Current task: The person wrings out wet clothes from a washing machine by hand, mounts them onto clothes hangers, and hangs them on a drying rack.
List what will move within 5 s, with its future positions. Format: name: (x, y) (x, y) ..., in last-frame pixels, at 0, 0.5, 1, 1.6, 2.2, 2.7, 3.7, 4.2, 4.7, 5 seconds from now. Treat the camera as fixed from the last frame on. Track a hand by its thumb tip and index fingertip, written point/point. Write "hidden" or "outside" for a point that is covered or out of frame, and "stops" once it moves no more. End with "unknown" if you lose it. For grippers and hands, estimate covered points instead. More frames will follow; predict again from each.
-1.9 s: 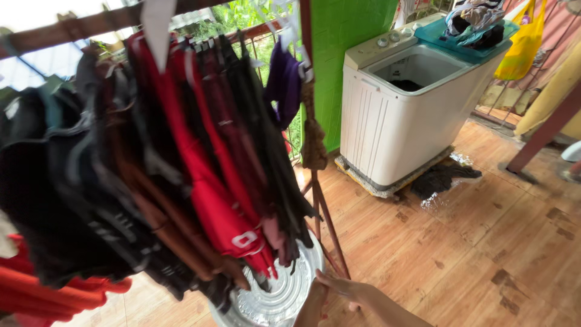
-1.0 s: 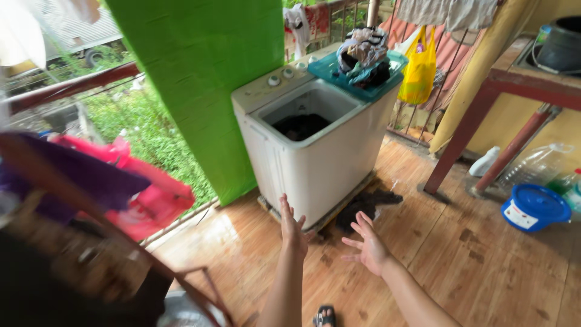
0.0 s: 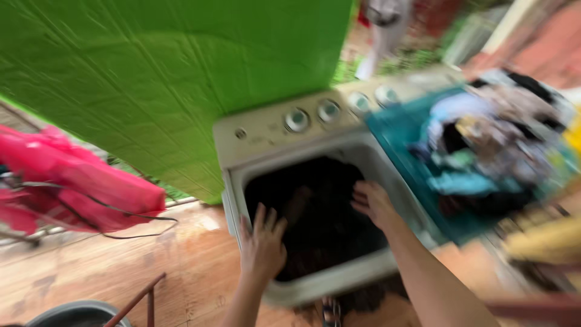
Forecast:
black T-shirt: hidden hidden hidden hidden hidden hidden (304, 238) (313, 213) (325, 209) (316, 213)
left hand: (281, 248)/(284, 221) (286, 254)/(281, 235) (287, 252)/(283, 232) (289, 251)/(284, 234) (287, 255)/(283, 241) (287, 256)/(283, 237) (285, 256)/(282, 244) (311, 227)/(285, 208) (285, 197)/(288, 194) (303, 217)/(287, 208)
right hand: (362, 191)/(360, 189) (331, 260)/(332, 238) (319, 196)/(324, 191) (314, 196)/(322, 193) (326, 221)/(326, 217) (330, 235)/(322, 217) (300, 259)/(302, 252) (307, 192)/(320, 189) (348, 192)/(354, 181) (329, 209)/(347, 196)

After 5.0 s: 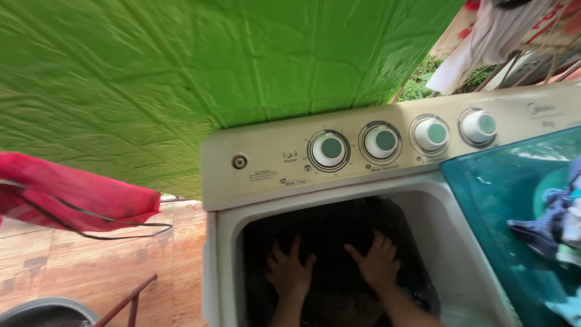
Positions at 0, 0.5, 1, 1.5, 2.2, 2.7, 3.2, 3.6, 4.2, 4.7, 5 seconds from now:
black T-shirt: (331, 250) (286, 260) (312, 240) (313, 260) (343, 298) (334, 259) (311, 254) (328, 259) (476, 203) (318, 275) (327, 208)
left hand: (312, 257)/(293, 237) (287, 235)/(295, 222) (284, 224)/(261, 220) (293, 250)/(288, 250) (330, 304)/(298, 279) (290, 270)/(295, 263) (286, 279)/(284, 254) (289, 296)/(286, 247) (453, 221)/(411, 102) (299, 326)/(287, 281) (321, 276)/(280, 230)
right hand: (350, 247)/(376, 231) (291, 270)/(298, 253) (342, 233)/(357, 223) (336, 273)/(331, 268) outside/(379, 259) (382, 265)/(363, 239) (337, 267)/(336, 249) (366, 269)/(352, 233) (444, 263)/(458, 106) (339, 241)/(340, 252) unknown

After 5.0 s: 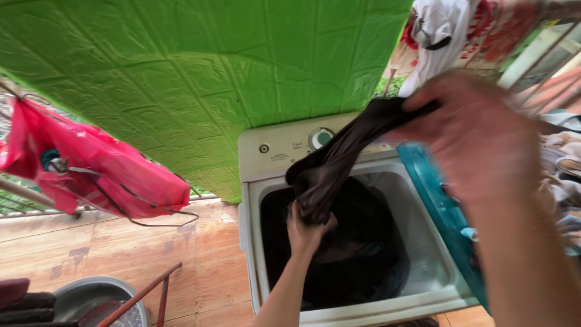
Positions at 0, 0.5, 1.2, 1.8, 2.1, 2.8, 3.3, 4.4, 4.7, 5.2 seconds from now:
black T-shirt: (334, 159) (348, 228) (329, 233) (344, 230) (341, 227) (337, 233) (318, 256) outside outside hidden
left hand: (331, 225)/(302, 197) (341, 217)/(333, 190) (296, 210)/(332, 212) (317, 205)/(329, 190) (325, 201)/(341, 207) (352, 203)/(356, 222) (346, 248)/(341, 246) outside outside unknown
right hand: (459, 96)/(430, 110) (369, 214)/(354, 228) (356, 206)/(330, 207) (379, 219)/(350, 225) (346, 215)/(359, 214) (320, 292)/(324, 279) (293, 288)/(303, 282) (150, 315)/(160, 316) outside unknown

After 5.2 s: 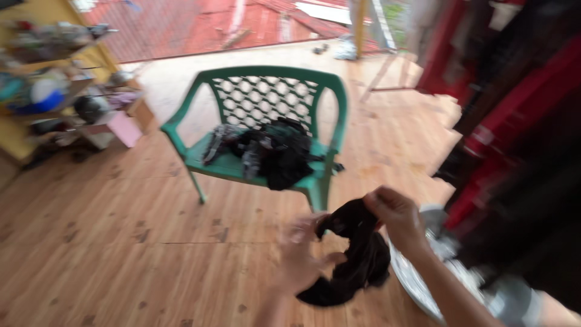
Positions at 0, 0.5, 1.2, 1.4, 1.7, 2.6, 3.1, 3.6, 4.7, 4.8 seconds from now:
black T-shirt: (356, 253) (260, 184) (198, 144) (180, 124) (180, 111) (161, 83) (165, 77) (152, 93) (269, 80) (284, 82)
black plastic hanger: hidden hidden (211, 106) (211, 106) (211, 106) (223, 92) (201, 40) (109, 9) outside outside
left hand: (335, 248)/(319, 217) (201, 168)/(209, 169) (176, 108)/(179, 109) (167, 100)/(168, 104) (169, 105)/(168, 108) (156, 80)/(158, 81) (156, 61)/(159, 66) (126, 56)/(133, 65) (255, 29)/(257, 22) (274, 31)/(275, 25)
right hand: (369, 195)/(367, 204) (275, 138)/(274, 146) (223, 145)/(219, 143) (234, 135)/(235, 138) (257, 138)/(260, 141) (258, 134)/(269, 138) (254, 91)/(255, 93) (177, 80)/(177, 81) (313, 48)/(320, 51) (328, 43)/(335, 43)

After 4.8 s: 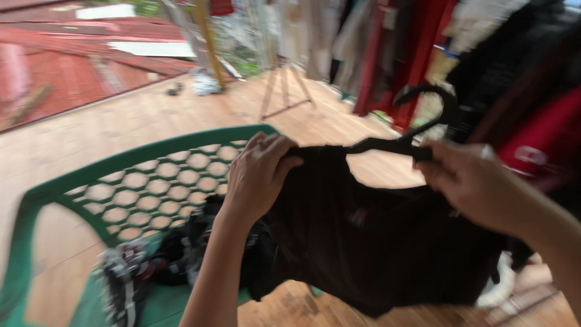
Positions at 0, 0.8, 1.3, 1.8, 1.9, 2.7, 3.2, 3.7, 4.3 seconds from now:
black T-shirt: (372, 241) (436, 218) (425, 202) (403, 182) (399, 176) (461, 301) (547, 182) (567, 145) outside
black plastic hanger: (398, 146) (517, 131) (479, 116) (420, 86) (434, 76) (554, 226) outside outside hidden
left hand: (299, 160)/(290, 148) (355, 143)/(355, 144) (436, 106)/(434, 95) (419, 84)/(414, 80) (419, 84)/(417, 81) (560, 154)/outside (538, 133)/(545, 135) (533, 179)/(542, 149) (535, 212)/(525, 185)
right hand: (419, 167)/(421, 162) (542, 164)/(545, 177) (495, 148)/(504, 154) (559, 231)/(572, 230) (557, 220)/(569, 218) (496, 318)/outside outside outside (570, 260)/outside

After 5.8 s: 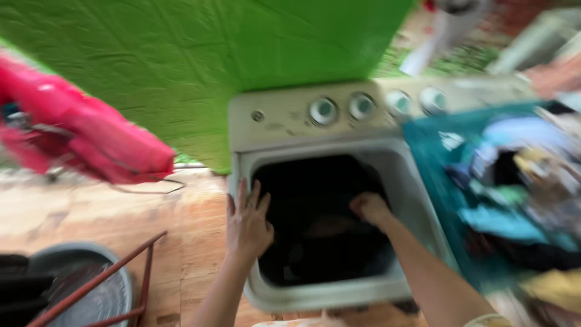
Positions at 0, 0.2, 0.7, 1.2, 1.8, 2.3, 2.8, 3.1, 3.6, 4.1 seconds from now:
maroon garment: hidden hidden hidden hidden (309, 267) (356, 153) (315, 213) (308, 218) (302, 191) (288, 194)
left hand: (265, 223)/(265, 193) (263, 230)/(263, 202) (266, 232)/(265, 210) (269, 231)/(267, 216) (268, 226)/(266, 213) (267, 223)/(269, 213) (266, 226)/(265, 215) (265, 227)/(265, 214) (264, 226)/(263, 202) (264, 226)/(264, 207)
right hand: (355, 211)/(352, 208) (325, 232)/(319, 226) (347, 236)/(350, 230) (301, 254)/(296, 255) (288, 263)/(288, 260) (407, 117)/(397, 121) (315, 220)/(320, 208) (314, 220)/(321, 219) (329, 190)/(327, 189) (338, 239)/(348, 213)

